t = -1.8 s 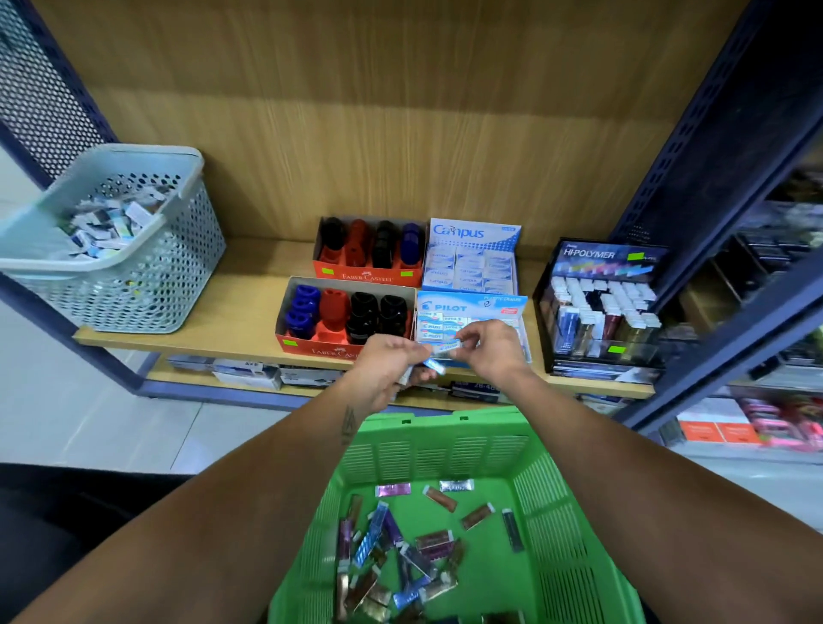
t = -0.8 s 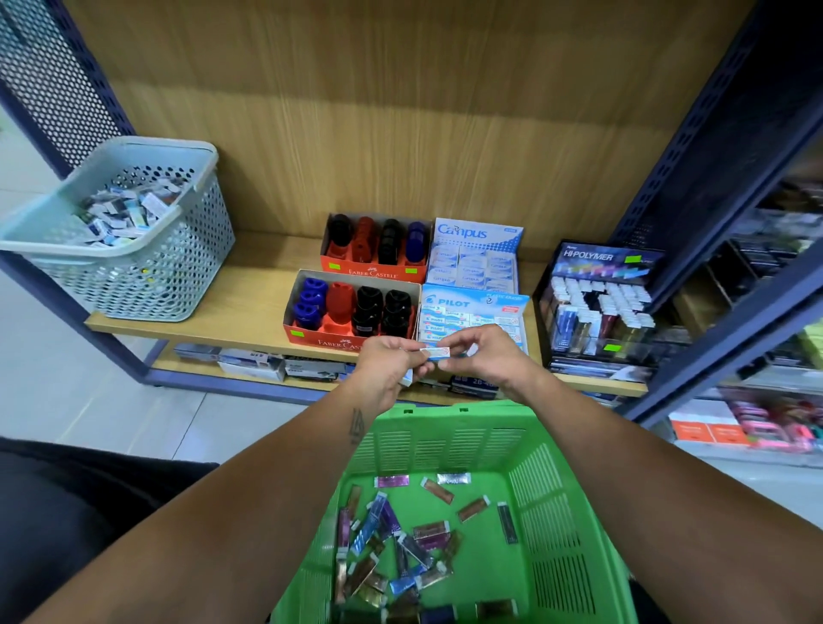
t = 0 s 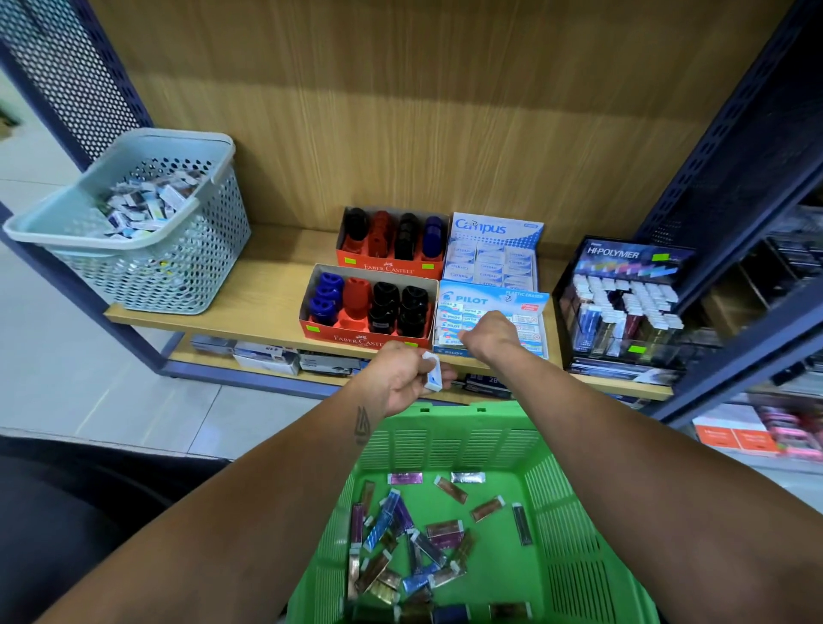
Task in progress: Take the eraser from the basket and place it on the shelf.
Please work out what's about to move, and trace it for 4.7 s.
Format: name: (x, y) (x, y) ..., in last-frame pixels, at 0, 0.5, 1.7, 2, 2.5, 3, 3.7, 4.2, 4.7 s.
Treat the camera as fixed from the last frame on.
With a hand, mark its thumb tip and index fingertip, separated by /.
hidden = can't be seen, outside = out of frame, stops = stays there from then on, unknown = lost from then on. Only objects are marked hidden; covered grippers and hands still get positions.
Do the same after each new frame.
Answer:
white Campus eraser: (432, 372) (427, 367) (478, 332) (476, 328) (509, 265) (491, 263) (486, 268) (483, 265) hidden
left hand: (429, 368)/(426, 357) (425, 366)/(426, 359) (485, 352)/(475, 343) (479, 327)/(465, 325) (475, 273)/(473, 271) (490, 268)/(471, 280) (483, 274)/(466, 284) (478, 279)/(465, 288) (466, 345)/(472, 341)
right hand: (461, 333)/(478, 334) (468, 336)/(475, 334) (489, 338)/(490, 324) (471, 340)/(475, 318) (501, 280)/(517, 256) (492, 279)/(492, 256) (493, 276)/(493, 262) (499, 264)/(485, 256) (508, 348)/(494, 348)

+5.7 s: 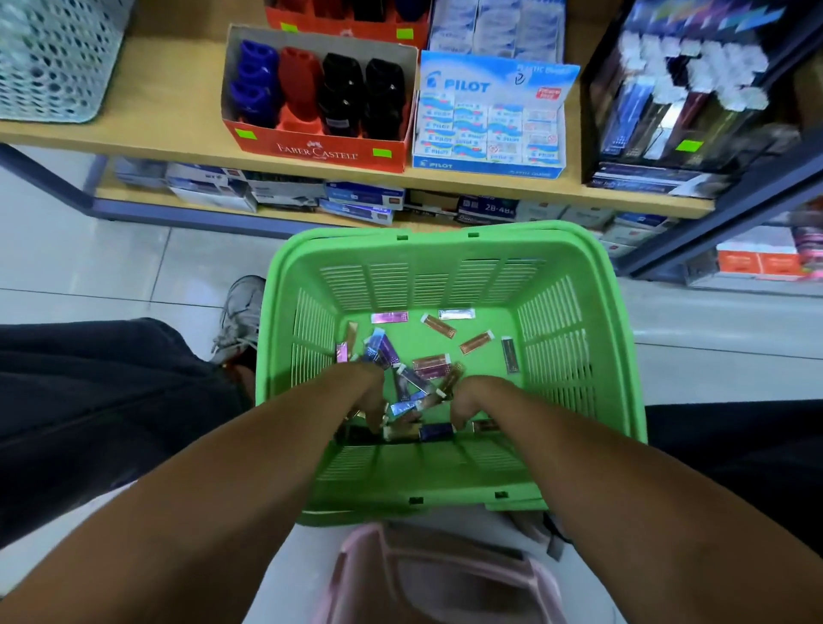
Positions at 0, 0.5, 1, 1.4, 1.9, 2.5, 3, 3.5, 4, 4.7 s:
bunch of colored pencil lead cases: (405, 377) (402, 361) (404, 342) (412, 338) (407, 342) (404, 342) (407, 350) (404, 324) (434, 286) (471, 165)
left hand: (374, 430)/(367, 390) (398, 394)/(410, 379) (378, 368)/(353, 336) (389, 383)/(369, 315) (402, 369)/(373, 328) (387, 347)/(370, 321) (416, 342)/(405, 340) (425, 332)/(423, 323) (481, 287)/(467, 291) (533, 138)/(522, 147)
right hand: (459, 422)/(461, 402) (415, 378)/(401, 373) (405, 392)/(399, 388) (437, 350)/(455, 317) (415, 362)/(414, 321) (423, 350)/(418, 336) (415, 357)/(408, 344) (418, 347)/(407, 328) (473, 311)/(456, 273) (554, 187)/(552, 162)

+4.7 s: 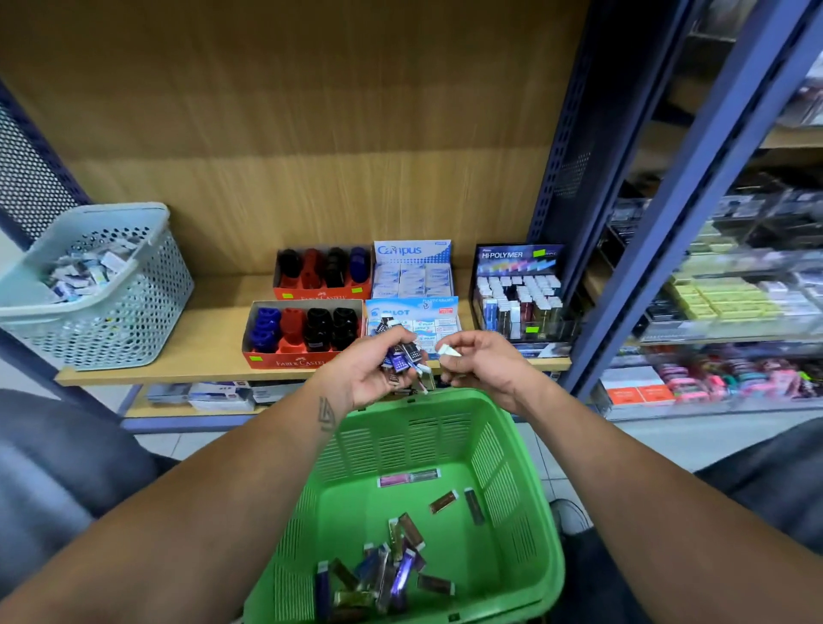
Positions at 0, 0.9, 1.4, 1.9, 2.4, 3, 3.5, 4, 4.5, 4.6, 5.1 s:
bunch of colored pencil lead cases: (403, 356) (379, 328) (433, 332) (417, 324) (447, 306) (489, 289) (491, 304) (487, 306) (466, 306) (465, 303) (478, 307)
dark gray pencil lead case: (449, 351) (471, 338) (482, 329) (482, 324) (494, 307) (541, 290) hidden hidden hidden hidden hidden
gold pencil lead case: hidden hidden hidden (433, 330) (461, 310) (505, 293) (510, 309) (507, 311) (513, 294) (532, 284) (546, 307)
left hand: (419, 342)/(416, 347) (391, 308)/(395, 312) (459, 323)/(452, 330) (435, 316)/(423, 323) (465, 309)/(459, 311) (506, 294)/(488, 288) (514, 313)/(498, 311) (509, 320)/(496, 318) (482, 319)/(477, 314) (479, 317)/(474, 310) (497, 320)/(483, 307)
right hand: (439, 365)/(437, 352) (448, 337)/(453, 336) (455, 323)/(459, 329) (457, 322)/(476, 317) (496, 299)/(493, 296) (553, 280)/(544, 274) (580, 287)/(563, 284) (544, 283)/(536, 283) (526, 284)/(525, 279) (543, 274)/(540, 273) (554, 289)/(548, 291)

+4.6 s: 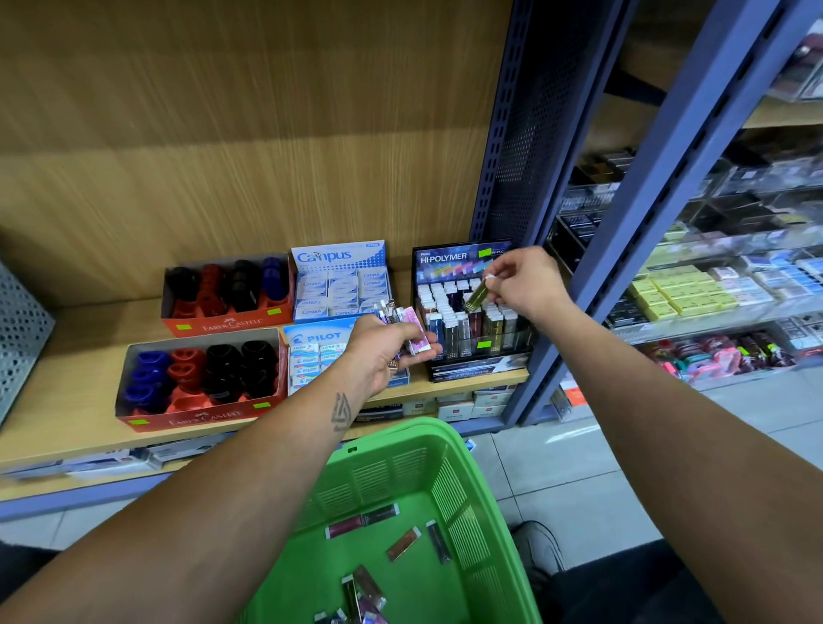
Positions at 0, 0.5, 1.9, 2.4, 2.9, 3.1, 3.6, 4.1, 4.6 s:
bunch of colored pencil lead cases: (403, 327) (419, 329) (448, 349) (451, 361) (422, 356) (417, 342) (424, 329) stops
gold pencil lead case: (480, 295) (497, 320) hidden hidden hidden (497, 286) (493, 291) (492, 304) hidden
pink pencil lead case: (414, 331) (433, 333) hidden hidden hidden hidden hidden hidden (449, 339)
black Hi-Polymer display box: (468, 311) (468, 311) (468, 309) (467, 309) (448, 314) stops
left hand: (421, 343)/(415, 334) (443, 345)/(425, 328) (452, 371)/(451, 360) (435, 387)/(448, 359) (406, 375)/(418, 352) (415, 361)/(417, 354) (438, 346)/(429, 340) (437, 350)/(432, 344) (450, 349)/(437, 340)
right hand: (491, 282)/(488, 281) (505, 298)/(498, 300) (531, 281)/(521, 279) (516, 289)/(533, 282) (499, 305)/(519, 282) (511, 276)/(507, 272) (497, 290)/(491, 287) (501, 293)/(492, 294) (488, 290)/(480, 283)

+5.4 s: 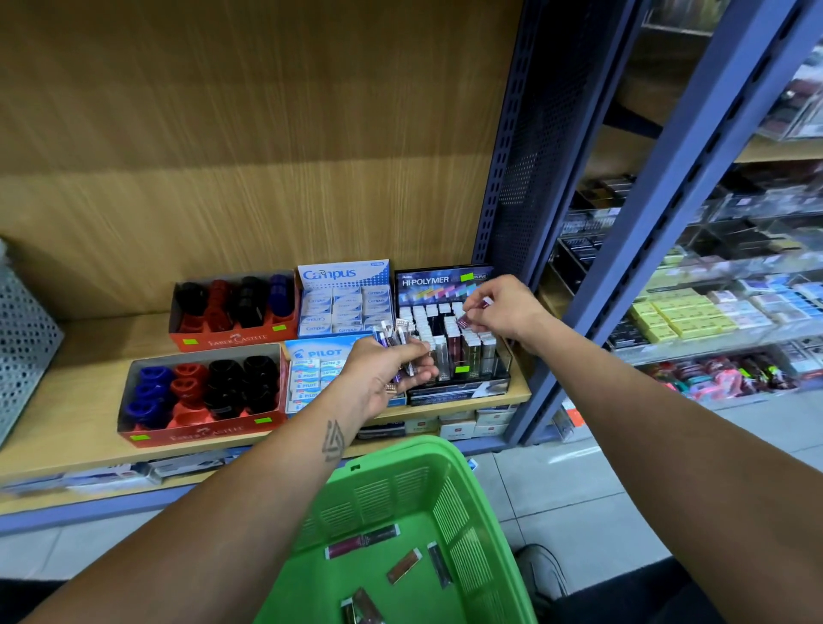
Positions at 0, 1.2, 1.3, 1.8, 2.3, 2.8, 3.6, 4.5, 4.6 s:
silver gray pencil lead case: hidden (430, 342) (436, 340) (480, 314) (490, 335) (490, 346) hidden hidden hidden
copper pencil lead case: hidden (417, 332) (421, 329) (426, 329) (418, 331) (421, 333) (425, 333) (467, 300) (476, 307)
left hand: (428, 350)/(421, 355) (433, 354)/(430, 345) (434, 354)/(431, 344) (429, 346)/(429, 347) (420, 344)/(418, 348) (422, 348)/(421, 348) (425, 349)/(425, 351) (410, 343)/(409, 349) (407, 345)/(413, 349)
right hand: (474, 311)/(472, 312) (423, 338)/(429, 330) (434, 337)/(434, 327) (482, 304)/(480, 302) (495, 323)/(492, 318) (497, 332)/(489, 332) (433, 320)/(431, 317) (478, 299)/(466, 297) (488, 305)/(476, 301)

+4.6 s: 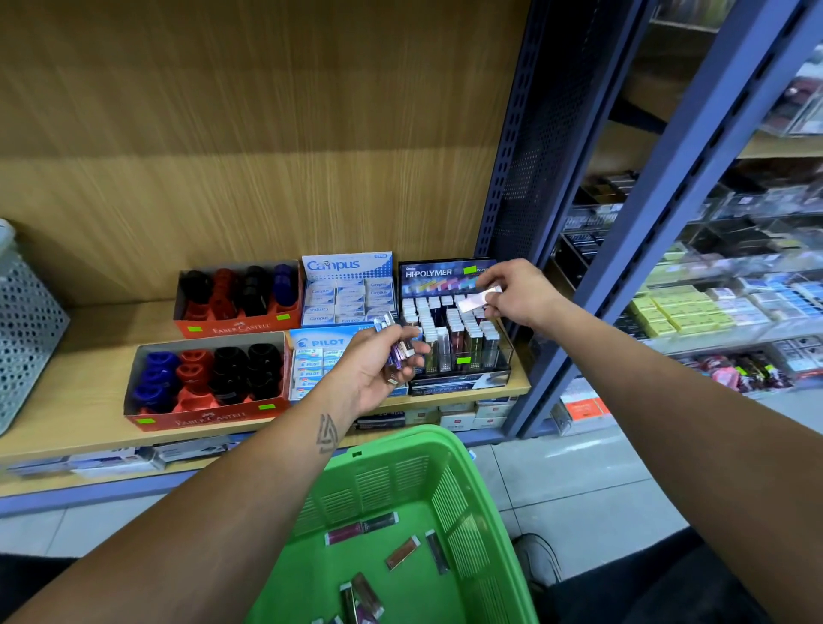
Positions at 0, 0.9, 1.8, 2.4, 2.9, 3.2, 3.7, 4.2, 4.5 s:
bunch of colored pencil lead cases: (395, 344) (412, 345) (382, 337) (395, 352) (399, 353) (423, 340) (429, 346) stops
copper pencil lead case: (478, 300) (492, 312) hidden hidden hidden hidden hidden hidden hidden
black pencil lead case: hidden (420, 337) (456, 332) (445, 346) (453, 341) hidden hidden hidden hidden
brown pencil lead case: hidden hidden hidden hidden (413, 350) (444, 336) (494, 281) (495, 315) hidden
left hand: (410, 335)/(416, 339) (429, 339)/(432, 340) (399, 332)/(402, 334) (416, 351)/(424, 339) (415, 359)/(418, 352) (445, 346)/(451, 341) (440, 332)/(447, 330) (435, 343)/(446, 337) (436, 354)/(443, 344)
right hand: (490, 297)/(479, 293) (505, 310)/(492, 305) (460, 321)/(444, 320) (458, 334)/(442, 330) (448, 323)/(448, 316) (438, 325)/(437, 317) (500, 279)/(494, 275) (499, 309)/(497, 306) (502, 299)/(492, 292)

